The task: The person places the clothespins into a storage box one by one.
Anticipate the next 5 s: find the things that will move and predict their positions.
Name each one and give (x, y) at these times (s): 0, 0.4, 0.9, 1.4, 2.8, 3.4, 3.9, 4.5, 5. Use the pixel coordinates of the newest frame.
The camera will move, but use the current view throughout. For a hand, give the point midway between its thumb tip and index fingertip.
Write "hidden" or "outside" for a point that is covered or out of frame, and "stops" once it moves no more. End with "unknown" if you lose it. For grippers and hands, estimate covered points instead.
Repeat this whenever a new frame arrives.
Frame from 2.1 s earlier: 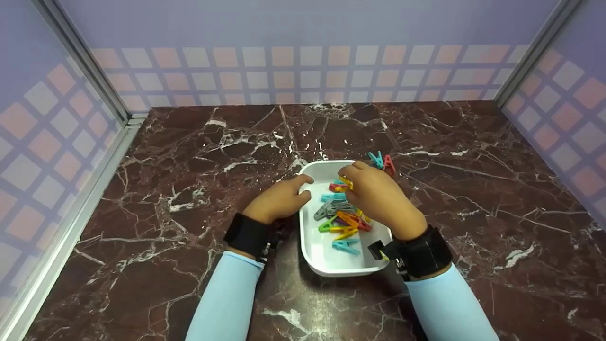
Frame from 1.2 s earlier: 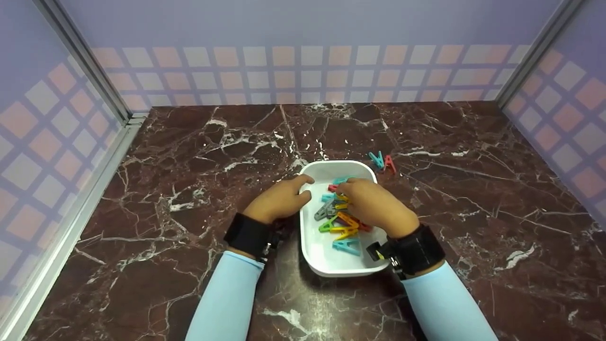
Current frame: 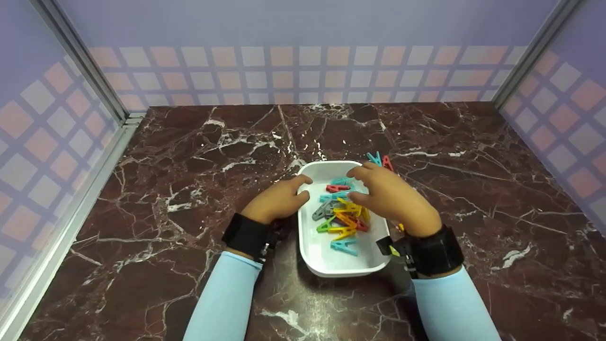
orange clothespin: (401, 227) (401, 227) (411, 233) hidden (397, 208) (387, 190) (348, 182) (344, 192) (342, 197)
right hand: (345, 184) (387, 195) (404, 224) (381, 207) (396, 208) (383, 189) (345, 181) (342, 191) (342, 193)

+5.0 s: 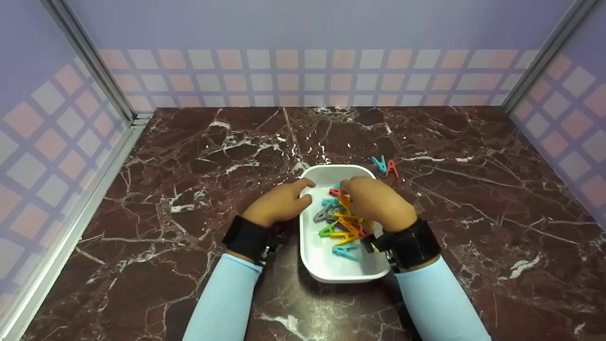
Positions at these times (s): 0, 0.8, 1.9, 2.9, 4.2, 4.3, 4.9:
right hand: (345, 197) (343, 177) (366, 173) (373, 185) (387, 186) (388, 188) (391, 179)

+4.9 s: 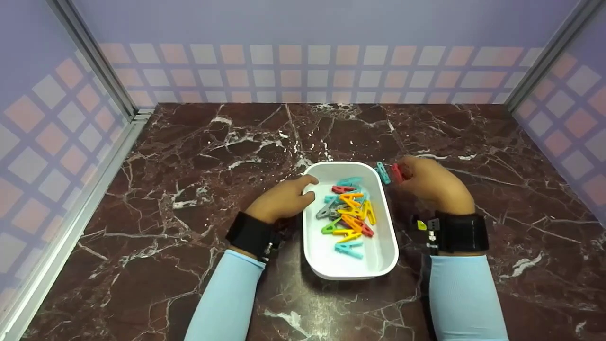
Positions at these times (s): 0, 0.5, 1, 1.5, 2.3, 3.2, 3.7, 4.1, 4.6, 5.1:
red clothespin: (397, 172) (385, 169) (356, 185) (351, 193) stops
right hand: (395, 176) (378, 169) (352, 187) (347, 196) (351, 197) (373, 156) (379, 161) (367, 168) (378, 180) (377, 172)

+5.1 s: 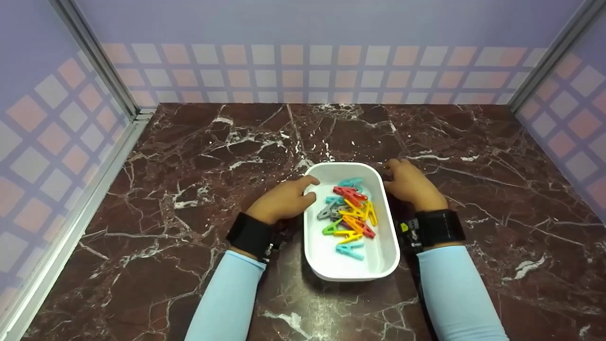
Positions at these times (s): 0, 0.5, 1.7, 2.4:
light blue clothespin: hidden hidden (389, 167) (365, 181)
right hand: (378, 173) (375, 181) (384, 165) (355, 179)

